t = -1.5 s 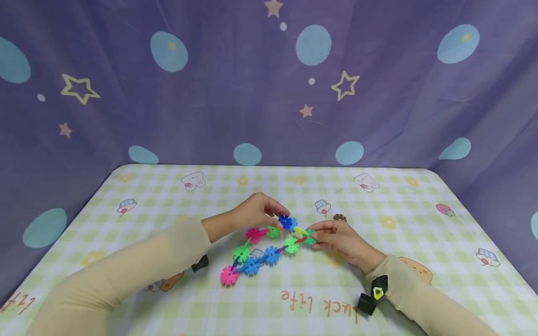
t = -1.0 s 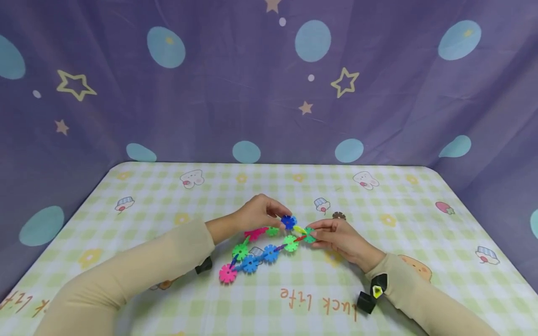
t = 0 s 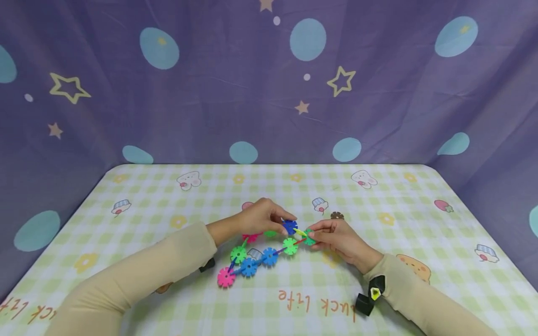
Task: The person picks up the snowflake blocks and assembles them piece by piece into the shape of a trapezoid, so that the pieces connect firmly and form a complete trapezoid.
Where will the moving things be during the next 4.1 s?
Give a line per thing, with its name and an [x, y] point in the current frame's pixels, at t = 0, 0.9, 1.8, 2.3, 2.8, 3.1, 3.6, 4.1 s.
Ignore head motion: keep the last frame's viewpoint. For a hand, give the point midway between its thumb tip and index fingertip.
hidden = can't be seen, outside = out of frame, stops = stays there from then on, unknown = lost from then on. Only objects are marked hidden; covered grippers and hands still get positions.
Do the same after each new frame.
multicolored snowflake block assembly: [270, 257] [273, 260] [272, 264] [288, 277] [290, 283] [290, 283] [290, 282] [289, 277]
brown snowflake block: [337, 216] [337, 216] [337, 216] [337, 216] [338, 217] [338, 217] [333, 216] [304, 206]
left hand: [283, 227] [286, 231] [285, 208] [313, 211] [330, 215] [329, 217] [325, 217] [297, 203]
right hand: [298, 234] [300, 235] [300, 237] [310, 244] [312, 247] [312, 247] [312, 246] [309, 242]

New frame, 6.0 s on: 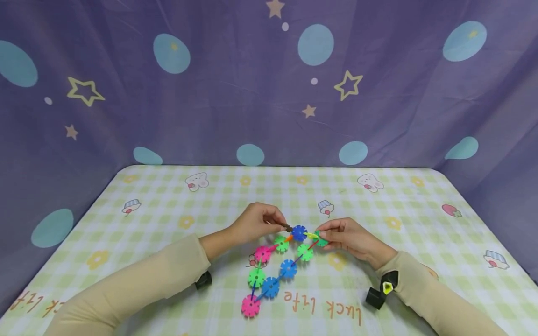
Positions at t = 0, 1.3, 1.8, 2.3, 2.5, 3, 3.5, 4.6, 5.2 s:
multicolored snowflake block assembly: [288, 269] [289, 271] [289, 272] [290, 273] [289, 274] [292, 277] [292, 278] [293, 281] [294, 282]
brown snowflake block: [288, 228] [292, 229] [297, 230] [300, 233] [300, 233] [301, 240] [306, 241] [298, 241] [300, 238]
left hand: [275, 228] [282, 229] [285, 229] [288, 233] [289, 234] [289, 216] [293, 230] [281, 225] [282, 228]
right hand: [309, 234] [301, 230] [298, 232] [300, 234] [299, 235] [301, 240] [303, 241] [291, 242] [293, 241]

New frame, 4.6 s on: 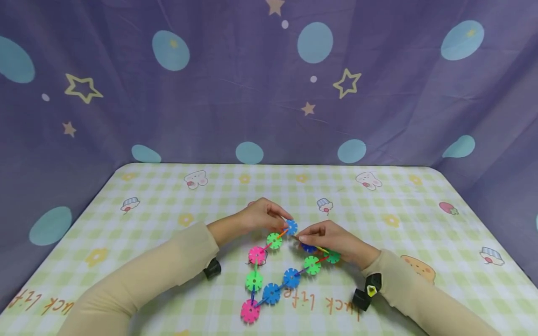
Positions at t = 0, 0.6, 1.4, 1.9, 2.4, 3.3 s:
left hand: [281, 223] [281, 225] [282, 226] [284, 230] stops

